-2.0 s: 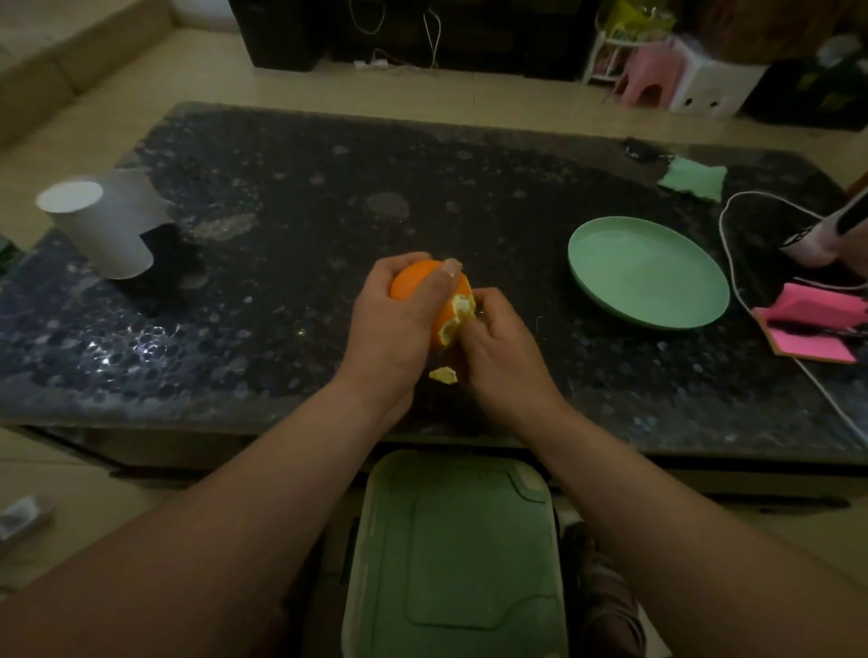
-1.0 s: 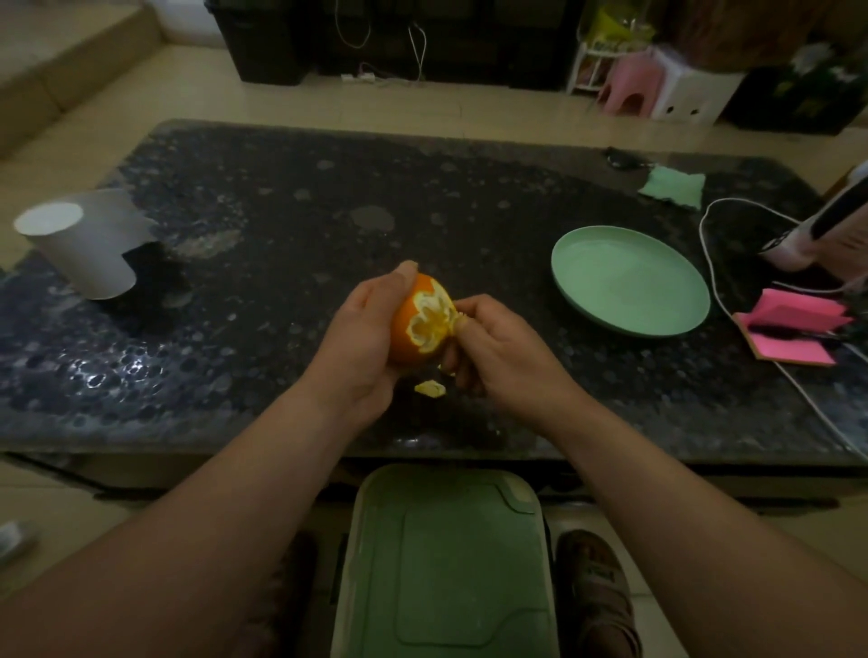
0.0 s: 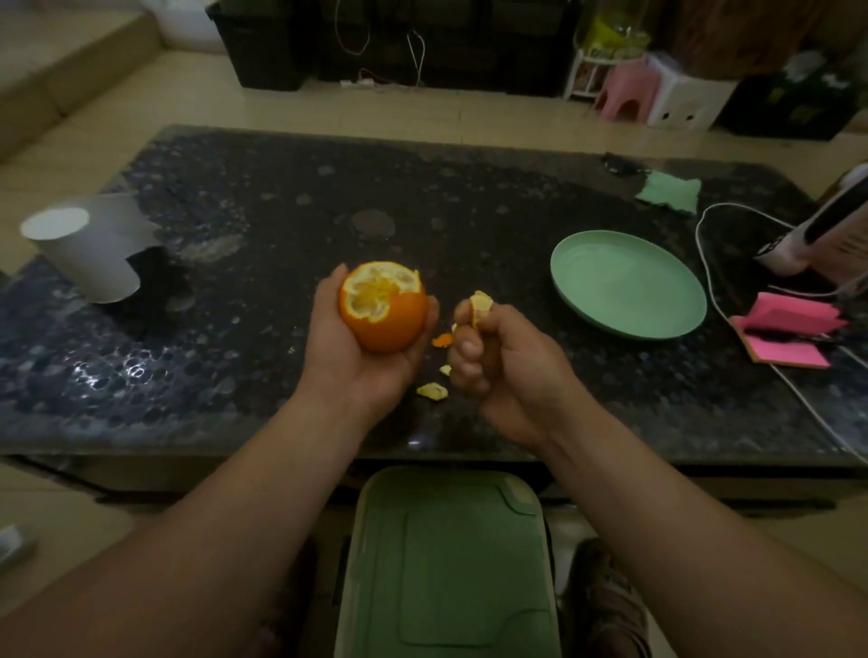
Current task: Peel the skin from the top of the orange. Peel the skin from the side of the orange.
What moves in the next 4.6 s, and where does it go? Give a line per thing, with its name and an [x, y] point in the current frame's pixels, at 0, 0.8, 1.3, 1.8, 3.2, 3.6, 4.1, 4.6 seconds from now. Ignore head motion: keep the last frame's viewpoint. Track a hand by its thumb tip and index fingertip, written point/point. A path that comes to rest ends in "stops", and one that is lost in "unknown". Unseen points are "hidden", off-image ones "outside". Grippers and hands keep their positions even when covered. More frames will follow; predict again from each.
orange: [384, 307] [431, 310] [431, 312] [429, 315] [373, 296] [406, 323] [424, 322] [421, 314]
piece of orange peel: [480, 305] hidden hidden hidden [462, 333] [462, 333] hidden hidden
piece of orange peel: hidden hidden hidden hidden [503, 285] [501, 327] [499, 377] [499, 377]
left hand: [356, 265]/[403, 279] [427, 265]/[429, 273] [424, 265]/[425, 278] [446, 287]/[432, 266] [343, 259]/[395, 278] [380, 287]/[422, 302] [408, 268]/[440, 297] [459, 320]/[426, 275]
right hand: [469, 319]/[450, 327] [459, 320]/[453, 354] [464, 326]/[455, 360] [455, 339]/[440, 366] [493, 291]/[483, 297] [480, 327]/[467, 323] [462, 310]/[460, 324] [458, 312]/[459, 322]

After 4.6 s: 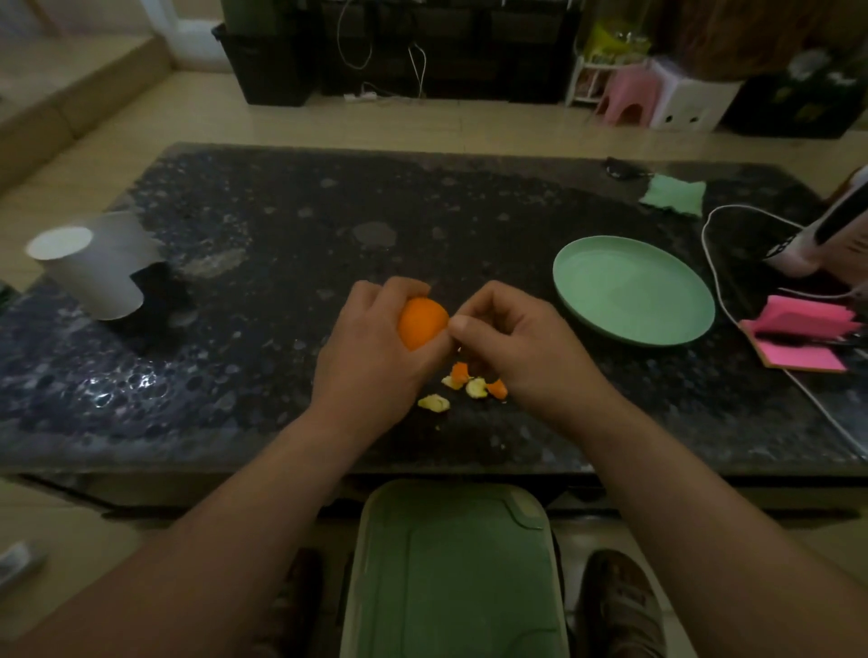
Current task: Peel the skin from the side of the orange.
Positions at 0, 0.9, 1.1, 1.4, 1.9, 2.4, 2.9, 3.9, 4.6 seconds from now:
orange: [419, 326] [427, 338] [425, 340] [427, 347] [437, 357] [428, 345] [420, 335] [423, 339] [414, 333]
left hand: [457, 331]/[424, 286] [420, 280]/[439, 285] [410, 275]/[436, 302] [424, 283]/[450, 322] [444, 290]/[446, 331] [422, 282]/[442, 316] [412, 274]/[434, 309] [415, 278]/[433, 309] [404, 272]/[426, 304]
right hand: [456, 323]/[457, 333] [465, 327]/[460, 316] [473, 325]/[461, 314] [473, 332]/[452, 312] [468, 348]/[451, 329] [468, 324]/[440, 314] [463, 313]/[443, 323] [458, 344]/[455, 344] [447, 342]/[446, 351]

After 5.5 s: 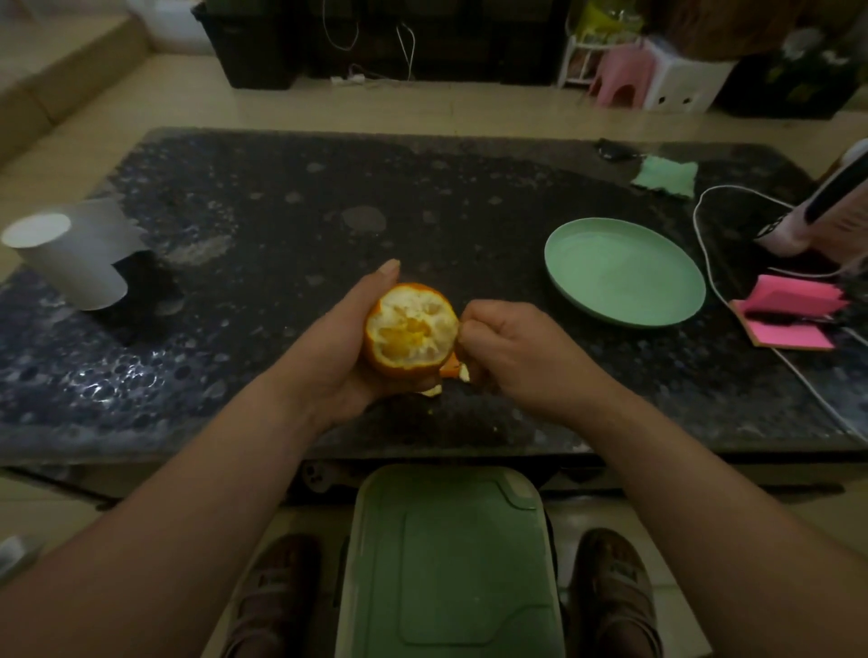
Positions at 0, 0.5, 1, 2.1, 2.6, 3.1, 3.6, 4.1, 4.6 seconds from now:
orange: [411, 331] [401, 328] [410, 341] [419, 345] [393, 326] [400, 325] [408, 330] [408, 326] [380, 321]
left hand: [397, 269]/[436, 311] [384, 275]/[422, 307] [409, 280]/[429, 309] [415, 284]/[436, 310] [370, 274]/[416, 299] [383, 265]/[423, 298] [400, 269]/[423, 297] [398, 268]/[423, 295] [366, 269]/[419, 296]
right hand: [465, 332]/[470, 362] [459, 309]/[451, 316] [444, 331]/[433, 330] [461, 333]/[443, 333] [455, 333]/[437, 326] [443, 325]/[437, 358] [446, 344]/[441, 373] [447, 339]/[442, 371] [447, 322]/[447, 359]

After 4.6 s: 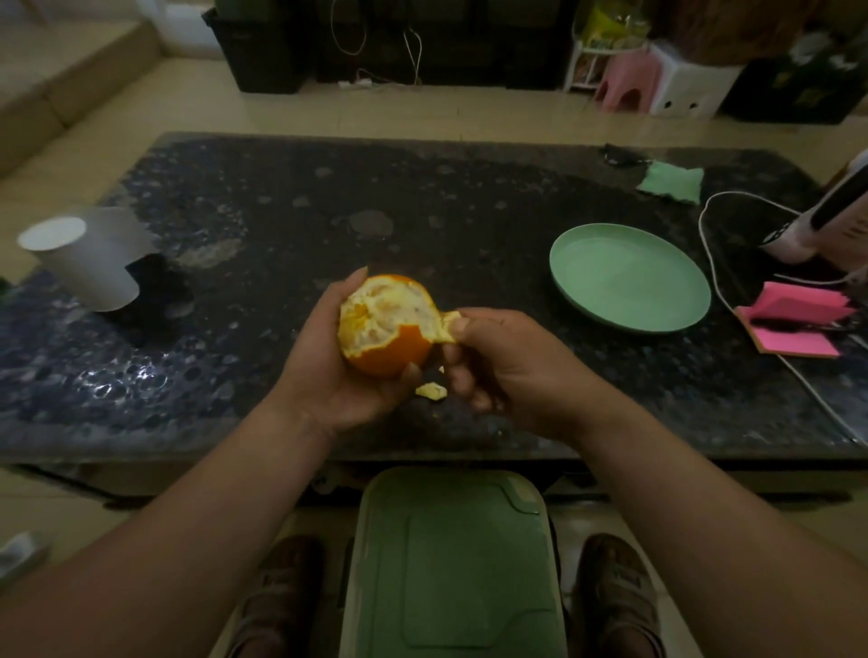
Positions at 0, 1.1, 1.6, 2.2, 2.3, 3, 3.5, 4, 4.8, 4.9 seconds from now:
orange: [388, 326] [398, 324] [402, 313] [408, 322] [401, 313] [398, 315] [389, 318] [404, 317] [417, 325] [415, 323]
piece of orange peel: hidden hidden hidden hidden hidden [442, 351] [458, 339] hidden hidden hidden
left hand: [374, 274]/[426, 301] [379, 277]/[414, 290] [378, 267]/[421, 281] [394, 272]/[415, 283] [379, 265]/[410, 275] [376, 258]/[427, 293] [359, 281]/[400, 292] [374, 266]/[413, 288] [390, 274]/[407, 281] [387, 272]/[403, 279]
right hand: [453, 327]/[453, 364] [435, 335]/[438, 352] [442, 316]/[428, 339] [437, 352]/[422, 364] [437, 345]/[421, 360] [448, 353]/[444, 373] [467, 343]/[454, 322] [429, 342]/[428, 367] [435, 356]/[434, 385] [437, 352]/[431, 382]

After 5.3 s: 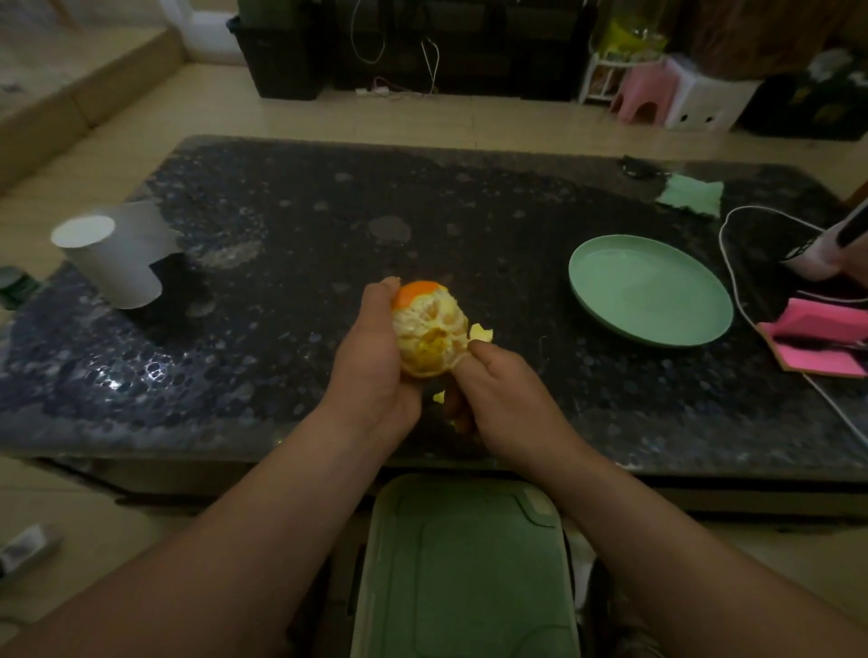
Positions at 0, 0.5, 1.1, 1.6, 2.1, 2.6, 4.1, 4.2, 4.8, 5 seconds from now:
orange: [430, 328] [410, 330] [405, 323] [435, 316] [443, 324] [438, 330] [401, 316] [405, 314] [436, 306] [453, 313]
piece of orange peel: hidden [452, 358] [495, 354] hidden hidden hidden hidden hidden hidden hidden
left hand: [401, 281]/[424, 291] [391, 298]/[426, 301] [380, 281]/[418, 303] [407, 275]/[438, 295] [428, 271]/[436, 295] [421, 276]/[459, 320] [374, 265]/[401, 294] [371, 263]/[408, 287] [411, 250]/[466, 299] [431, 260]/[467, 318]
right hand: [461, 362]/[454, 391] [458, 357]/[449, 385] [499, 368]/[484, 331] [472, 322]/[461, 355] [467, 353]/[444, 373] [458, 367]/[437, 372] [499, 357]/[488, 336] [469, 347]/[474, 357] [459, 339]/[428, 350] [463, 355]/[441, 352]

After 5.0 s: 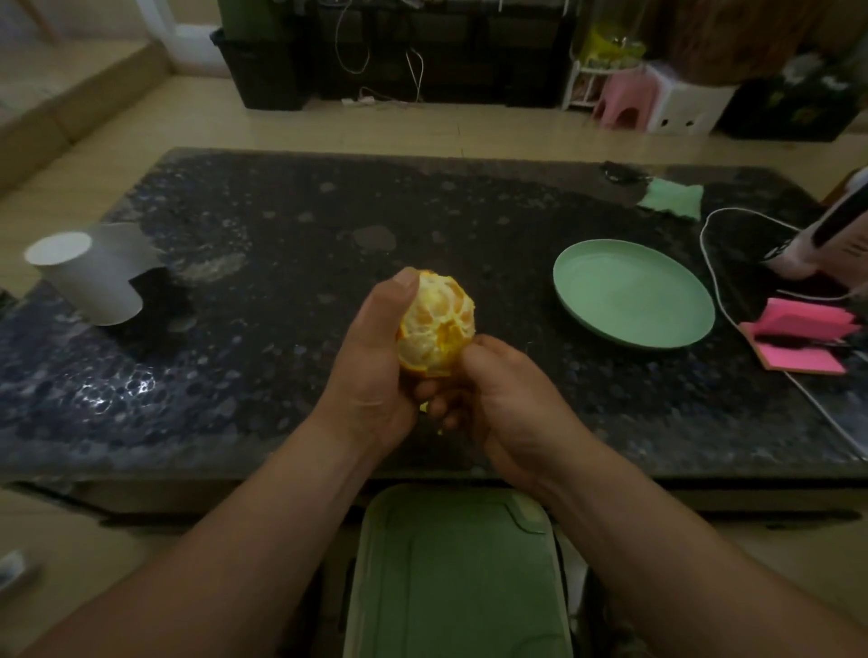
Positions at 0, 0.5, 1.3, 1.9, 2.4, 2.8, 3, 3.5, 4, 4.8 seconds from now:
orange: [435, 323] [414, 322] [421, 334] [429, 338] [410, 325] [401, 323] [391, 325] [389, 338] [407, 330] [427, 335]
piece of orange peel: hidden hidden hidden hidden [468, 339] [471, 327] [467, 318] [480, 390] hidden hidden
left hand: [410, 271]/[450, 327] [377, 270]/[454, 321] [396, 281]/[429, 301] [389, 280]/[443, 308] [368, 274]/[430, 303] [367, 296]/[415, 308] [356, 312]/[412, 316] [346, 315]/[388, 312] [361, 293]/[427, 308] [373, 292]/[447, 314]
right hand: [446, 364]/[424, 362] [436, 360]/[421, 356] [459, 354]/[452, 347] [474, 354]/[469, 349] [464, 338]/[454, 367] [471, 327]/[464, 348] [473, 322]/[450, 345] [476, 350]/[481, 346] [440, 354]/[435, 344] [454, 353]/[456, 349]

